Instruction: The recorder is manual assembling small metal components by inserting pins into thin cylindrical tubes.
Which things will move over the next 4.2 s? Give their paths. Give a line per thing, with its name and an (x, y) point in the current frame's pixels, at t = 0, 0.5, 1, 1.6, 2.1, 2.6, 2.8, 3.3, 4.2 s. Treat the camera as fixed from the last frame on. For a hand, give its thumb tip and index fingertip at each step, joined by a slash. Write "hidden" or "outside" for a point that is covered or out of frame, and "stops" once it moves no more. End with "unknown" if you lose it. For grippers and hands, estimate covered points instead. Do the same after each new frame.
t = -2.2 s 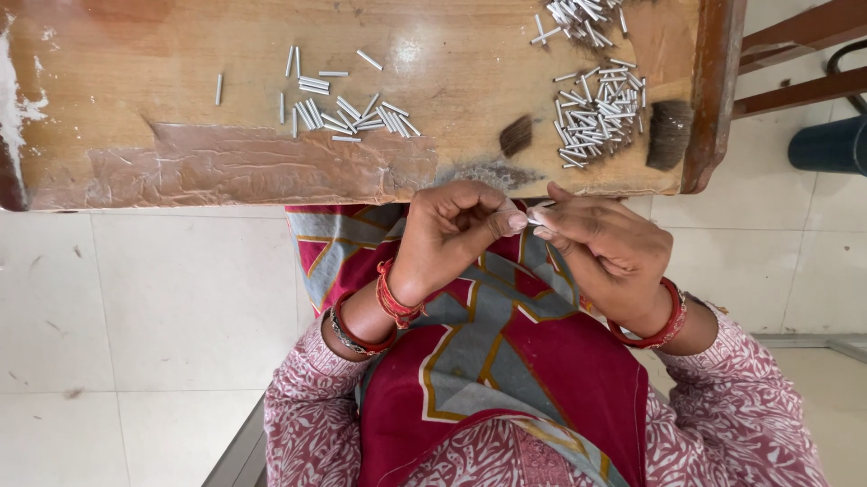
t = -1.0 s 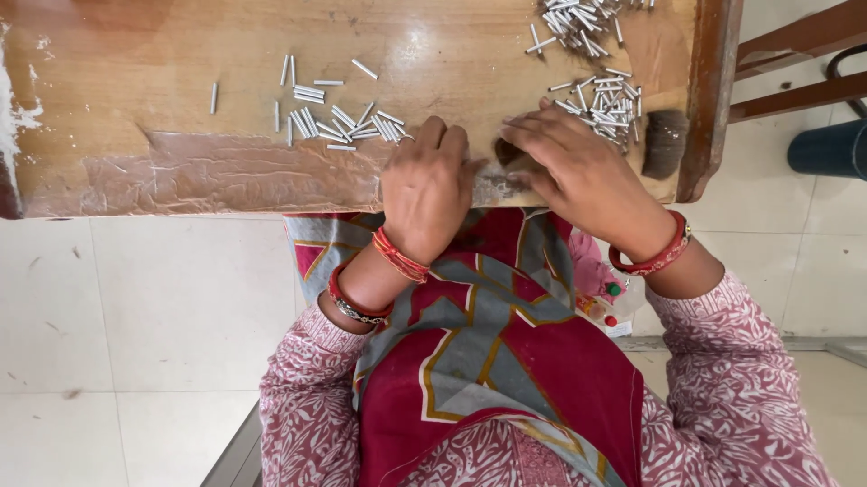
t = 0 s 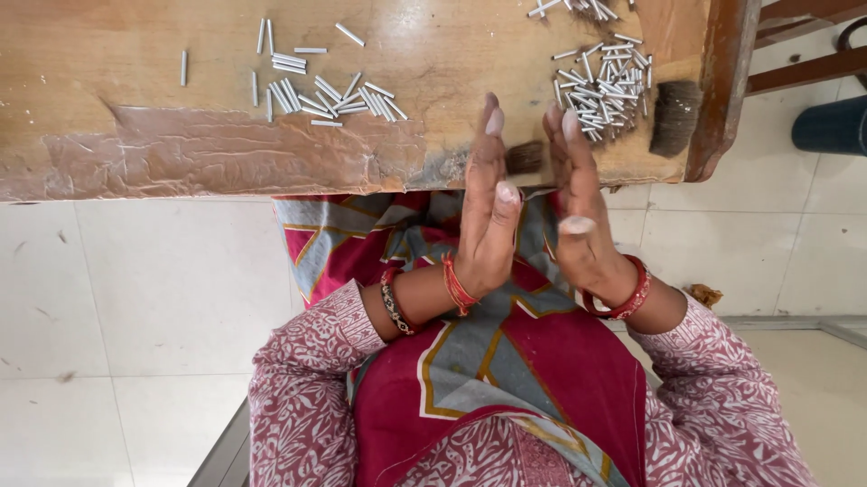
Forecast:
small brown bristle bundle: (524, 158) (513, 150) (523, 152) (517, 134) (511, 121) stops
left hand: (510, 183)/(495, 114) (517, 148)/(524, 136) (520, 157)/(523, 123) (516, 138)/(524, 99) (483, 172)/(474, 152) (514, 199)/(508, 190) (518, 198)/(515, 191) (508, 153)/(505, 134) (514, 135)/(512, 114)
right hand: (566, 216)/(567, 126) (573, 183)/(537, 173) (539, 183)/(540, 183) (535, 188)/(537, 177) (529, 200)/(526, 184) (535, 210)/(537, 189) (532, 219)/(541, 174) (539, 181)/(533, 165) (537, 191)/(526, 178)

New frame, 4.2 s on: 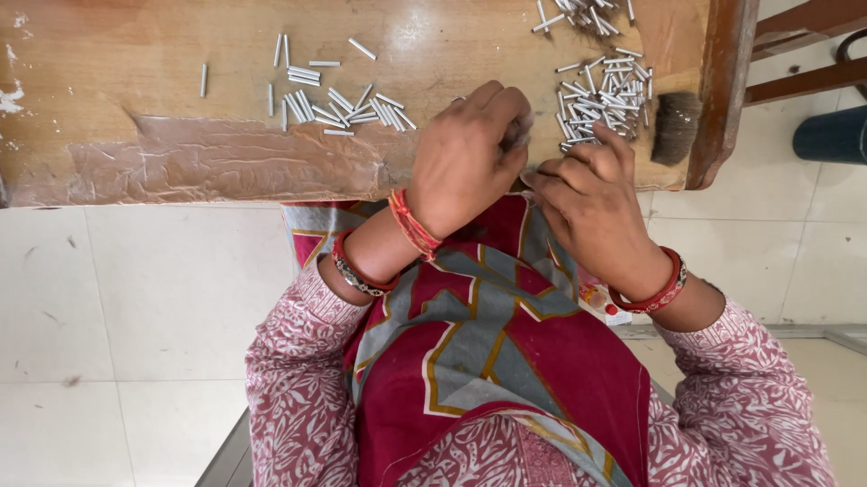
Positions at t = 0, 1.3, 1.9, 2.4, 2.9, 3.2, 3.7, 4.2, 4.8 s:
thin silver tube: (362, 49) (362, 49) (455, 130) (529, 195) (548, 210) (545, 214) (538, 204) (542, 209) (537, 216)
left hand: (518, 144)/(516, 124) (528, 212)/(522, 212) (349, 35)/(350, 29) (526, 190)/(539, 171) (525, 198)/(526, 187) (522, 202)/(525, 191) (518, 192)/(516, 182) (524, 203)/(518, 189) (523, 207)/(520, 202)
right hand: (541, 199)/(529, 186) (545, 218)/(541, 200) (552, 196)/(547, 184) (567, 200)/(567, 189) (556, 212)/(562, 204) (551, 216)/(556, 204) (548, 205)/(549, 185) (549, 215)/(548, 196) (553, 219)/(547, 203)

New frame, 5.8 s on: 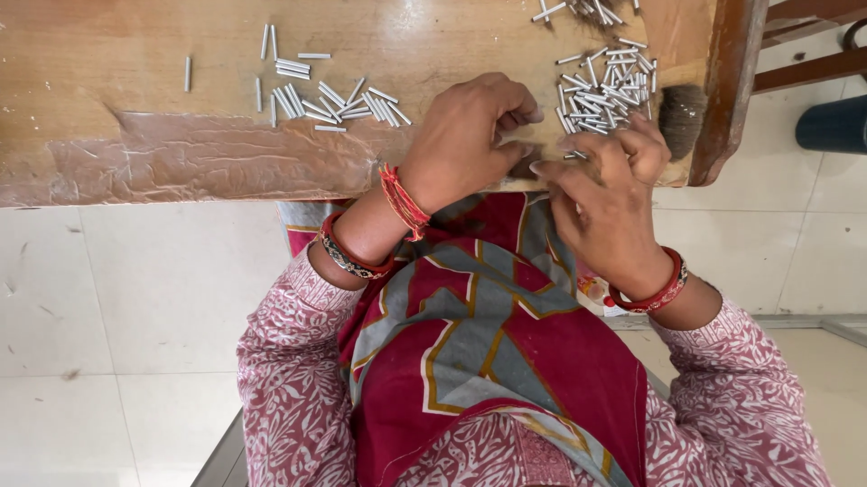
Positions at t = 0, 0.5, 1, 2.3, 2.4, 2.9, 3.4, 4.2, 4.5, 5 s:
small brown bristle bundle: (523, 160) (529, 153) (513, 128) stops
thin silver tube: (314, 55) (314, 55) (314, 55) (314, 55) (314, 55) hidden hidden (551, 220) (551, 223) (547, 201)
left hand: (518, 143)/(526, 121) (523, 158)/(528, 128) (515, 129)/(512, 106) (526, 214)/(524, 211) (521, 212)/(521, 211) (311, 34)/(311, 29) (311, 22)/(311, 23) (529, 201)/(529, 188) (528, 207)/(528, 197) (524, 195)/(520, 183)
right hand: (557, 185)/(541, 174) (543, 185)/(541, 182) (541, 191)/(536, 175) (560, 213)/(541, 201) (560, 211)/(543, 203) (563, 205)/(548, 193) (561, 202)/(551, 190) (564, 220)/(567, 211) (556, 225)/(561, 213) (555, 207)/(558, 190)

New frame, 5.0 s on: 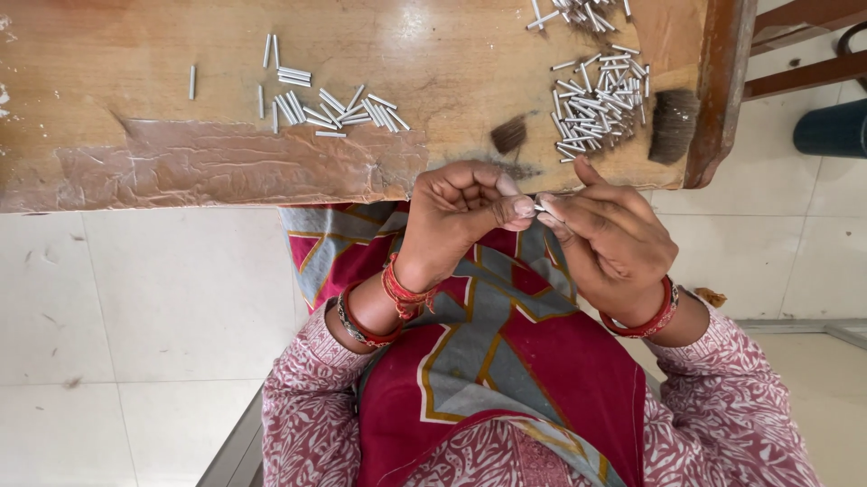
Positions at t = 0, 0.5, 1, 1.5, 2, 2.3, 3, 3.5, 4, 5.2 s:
small brown bristle bundle: (509, 134) (509, 134) (509, 134) (509, 134) (509, 134) (509, 142) (519, 168) (525, 156) (511, 129) (511, 129)
thin silver tube: (538, 208) (539, 214) (538, 218) (539, 219) (532, 212) (620, 48) stops
left hand: (517, 204)/(513, 192) (521, 210)/(513, 197) (522, 213)/(520, 208) (527, 218)/(522, 212) (519, 205)/(519, 200) (504, 136)/(504, 117) (520, 161)/(525, 132) (522, 158)/(525, 124) (502, 135)/(484, 118) (522, 223)/(524, 224)
right hand: (547, 214)/(549, 197) (548, 222)/(548, 202) (555, 223)/(549, 208) (548, 226)/(548, 207) (558, 213)/(547, 202) (606, 159)/(582, 141) (537, 191)/(535, 183) (543, 194)/(540, 190) (539, 197)/(529, 185) (550, 223)/(535, 207)

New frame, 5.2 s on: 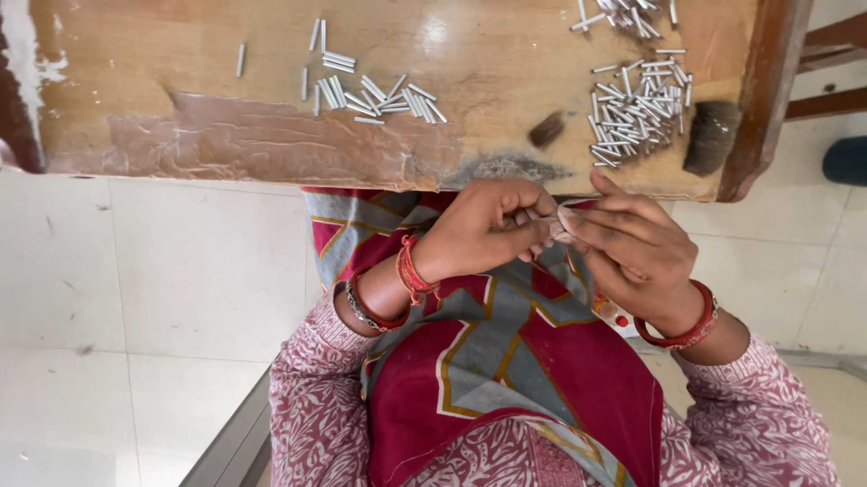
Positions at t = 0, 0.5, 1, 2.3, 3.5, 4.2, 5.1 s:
small brown bristle bundle: (546, 130) (546, 130) (546, 130) (546, 130) (546, 130) (553, 160) (554, 174)
thin silver tube: hidden hidden (542, 178) (565, 221) (565, 229) hidden hidden
left hand: (551, 228)/(552, 229) (396, 101)/(392, 93) (527, 186)/(539, 163) (547, 213)/(542, 201) (551, 221)/(546, 214) (548, 160)/(569, 140) (533, 183)/(530, 123)
right hand: (579, 230)/(567, 212) (593, 220)/(579, 205) (584, 224)/(583, 215) (575, 223)/(577, 206) (580, 233)/(575, 213) (602, 193)/(566, 181) (559, 213)/(595, 139)

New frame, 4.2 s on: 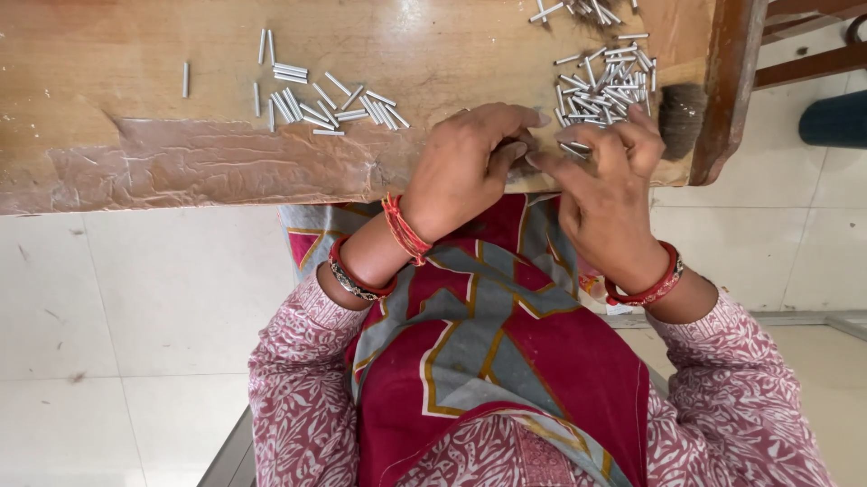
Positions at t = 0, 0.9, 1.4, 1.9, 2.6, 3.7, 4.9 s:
small brown bristle bundle: (519, 147) (521, 162) (522, 164) (527, 149) (514, 124) stops
left hand: (515, 147)/(534, 124) (497, 175)/(491, 110) (527, 149)/(530, 117) (523, 152)/(527, 132) (507, 130)/(496, 109) (529, 210)/(528, 207) (517, 208)/(522, 188)
right hand: (573, 177)/(535, 167) (529, 202)/(559, 123) (541, 183)/(539, 176) (542, 182)/(537, 176) (543, 190)/(532, 177) (550, 215)/(545, 198) (552, 218)/(553, 208)

